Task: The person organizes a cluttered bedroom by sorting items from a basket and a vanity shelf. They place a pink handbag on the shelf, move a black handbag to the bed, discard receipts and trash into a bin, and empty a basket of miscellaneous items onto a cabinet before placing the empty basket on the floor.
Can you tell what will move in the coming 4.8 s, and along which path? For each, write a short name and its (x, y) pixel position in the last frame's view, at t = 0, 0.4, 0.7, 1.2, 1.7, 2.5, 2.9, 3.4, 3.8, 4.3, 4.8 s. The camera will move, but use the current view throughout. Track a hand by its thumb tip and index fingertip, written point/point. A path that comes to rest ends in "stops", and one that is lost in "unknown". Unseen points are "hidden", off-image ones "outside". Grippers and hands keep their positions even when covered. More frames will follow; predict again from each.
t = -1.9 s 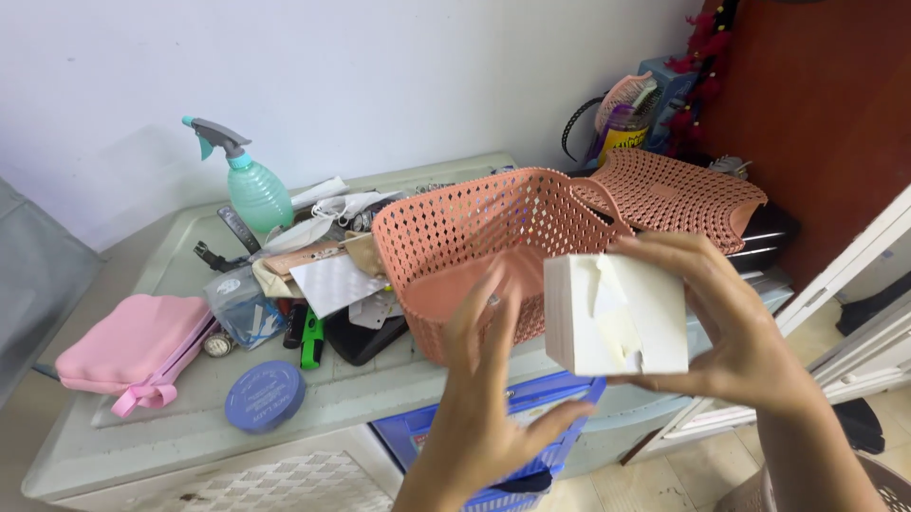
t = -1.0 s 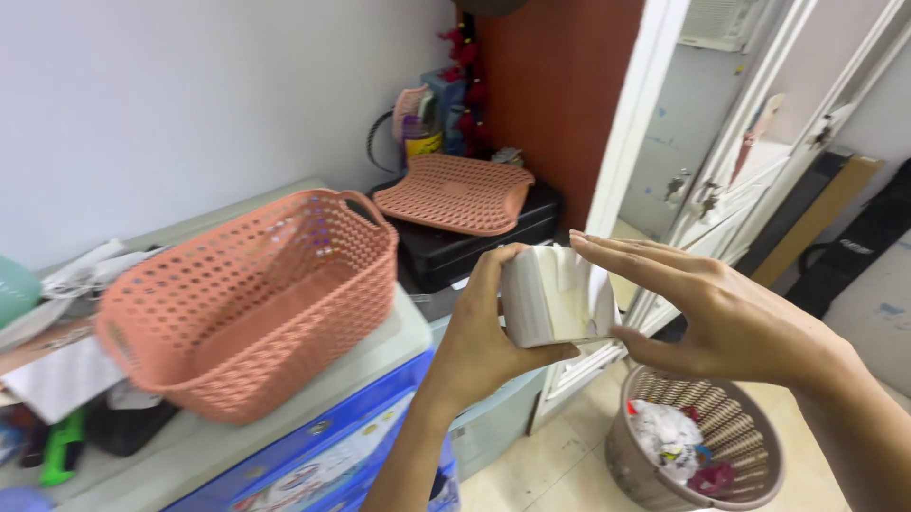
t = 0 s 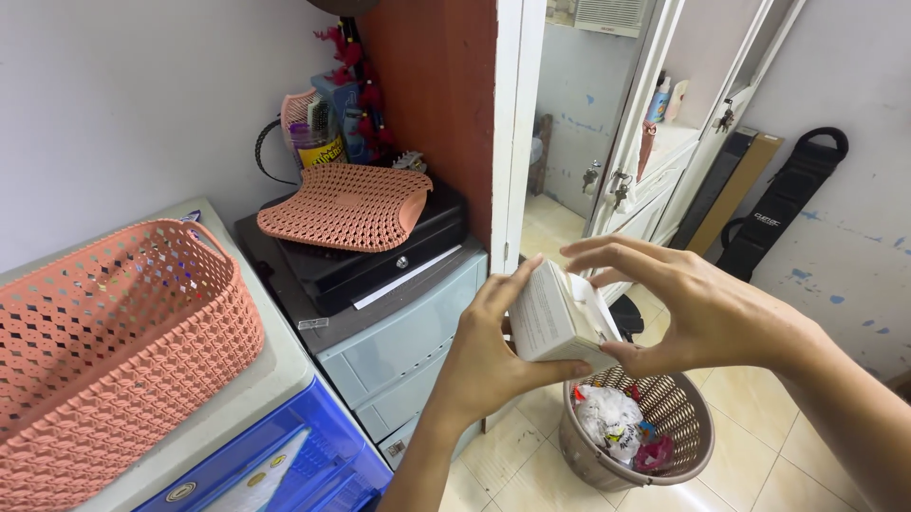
small white cardboard box: (561, 317) (585, 349) (588, 377) (589, 399) (557, 341) (534, 328) (549, 337) (544, 331) (552, 335) (558, 348) (559, 346)
left hand: (589, 376)/(536, 259) (595, 416)/(559, 289) (588, 416)/(573, 300) (582, 425)/(587, 330) (554, 352)/(552, 289) (524, 393)/(508, 285) (560, 396)/(521, 300) (549, 377)/(502, 292) (559, 389)/(514, 295) (563, 402)/(530, 305) (566, 401)/(529, 309)
right hand: (616, 351)/(573, 271) (642, 342)/(590, 286) (638, 384)/(592, 332) (661, 347)/(635, 324) (620, 371)/(607, 326) (628, 362)/(608, 349) (569, 362)/(569, 313) (567, 462)/(564, 412) (594, 348)/(578, 315) (552, 374)/(532, 322) (583, 369)/(594, 317)

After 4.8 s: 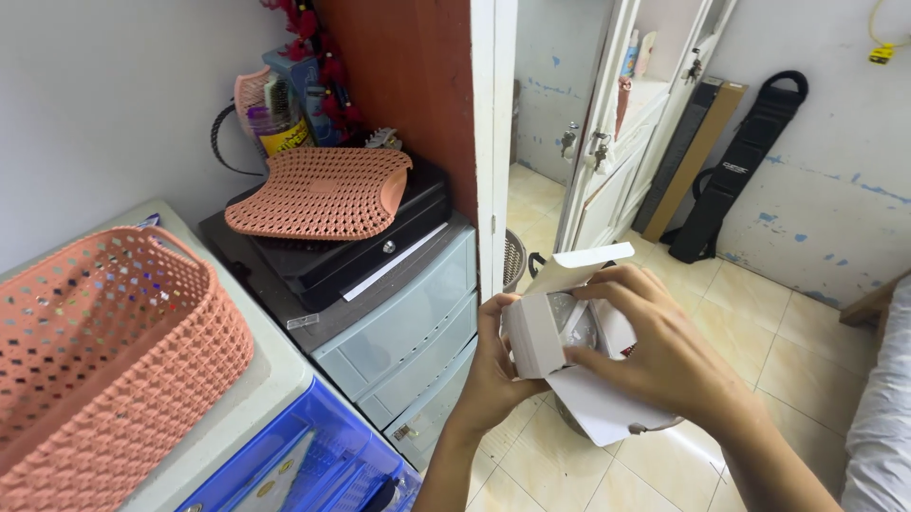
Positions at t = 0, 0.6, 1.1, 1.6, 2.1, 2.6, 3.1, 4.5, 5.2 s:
small white cardboard box: (552, 333) (582, 305) (667, 248) (642, 293) (673, 309) stops
white cream jar: (572, 321) (620, 313) (668, 262) (702, 225) (679, 220) (677, 202) (671, 199) (691, 234) (747, 183)
round white jar lid: hidden hidden hidden (721, 224) (693, 211) (682, 187) (689, 186) (707, 216) (755, 158)
left hand: (563, 385)/(516, 296) (589, 346)/(555, 279) (668, 291)/(640, 237) (633, 322)/(609, 285) (663, 197)/(684, 213) (643, 181)/(675, 171) (644, 182)/(670, 184) (682, 197)/(713, 224) (708, 143)/(778, 170)
right hand: (577, 353)/(583, 298) (600, 332)/(604, 282) (670, 277)/(669, 245) (725, 229)/(705, 222) (707, 216)/(689, 193) (722, 166)/(703, 158) (675, 194)/(694, 178) (740, 213)/(688, 197) (770, 155)/(724, 182)

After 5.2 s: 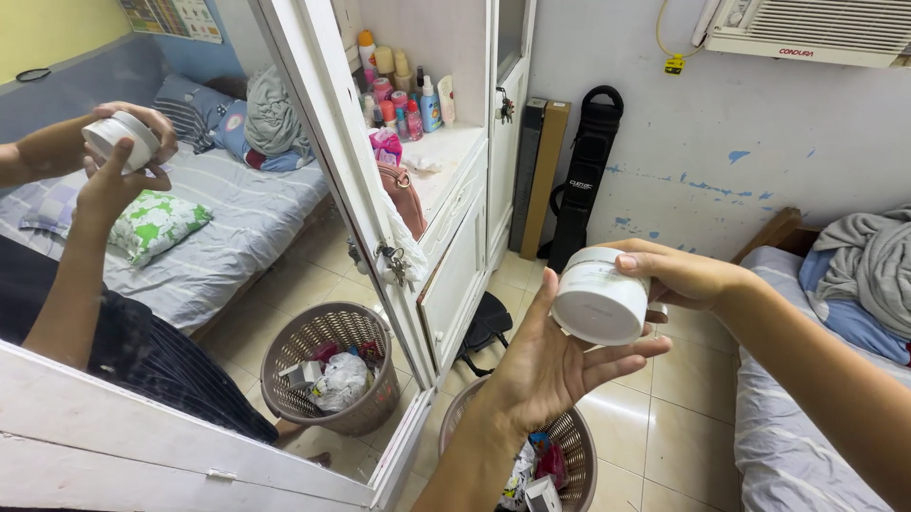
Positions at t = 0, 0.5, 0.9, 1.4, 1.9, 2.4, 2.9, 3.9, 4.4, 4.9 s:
white cream jar: (601, 303) (629, 301) (636, 305) (635, 309) (641, 320) (654, 331) (658, 337) (579, 320) (574, 369) (570, 364)
round white jar lid: (605, 266) (624, 253) (628, 253) (646, 256) hidden hidden hidden (620, 317) (593, 354) (633, 317)
left hand: (537, 265)/(633, 294) (554, 276)/(654, 315) (557, 275)/(659, 317) (556, 279)/(614, 298) (611, 279)/(638, 245) (622, 286)/(646, 248) (631, 293)/(661, 255) (526, 281)/(579, 263) (557, 315)/(604, 352) (551, 306)/(593, 341)
right hand: (622, 260)/(581, 274) (658, 244)/(594, 273) (667, 247)/(609, 281) (699, 297)/(596, 260) (614, 351)/(640, 248) (625, 355)/(654, 255) (636, 361)/(655, 256) (592, 380)/(572, 259) (629, 370)/(551, 354) (652, 362)/(586, 276)

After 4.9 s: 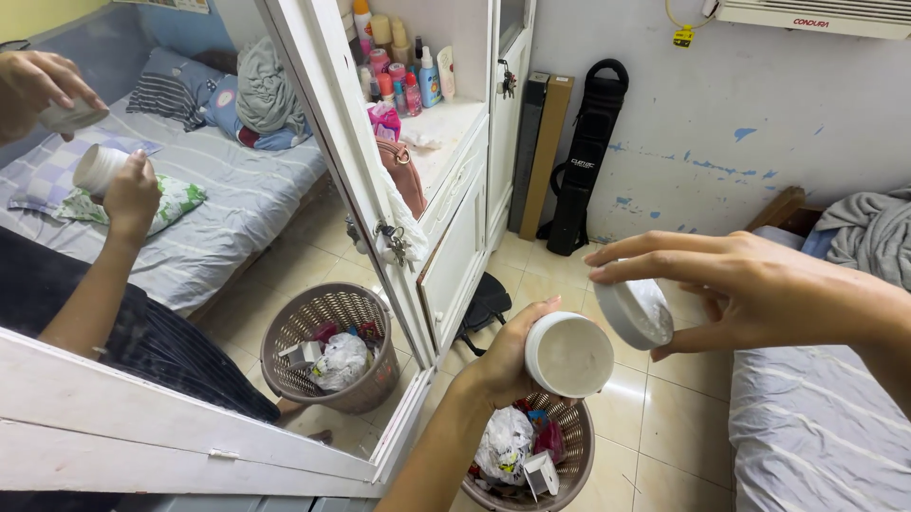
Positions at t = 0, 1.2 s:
white cream jar: (568, 354) (557, 320)
round white jar lid: (633, 309) (577, 310)
left hand: (549, 297)/(591, 331) (521, 295)/(553, 300)
right hand: (653, 353)/(585, 267) (595, 300)/(597, 298)

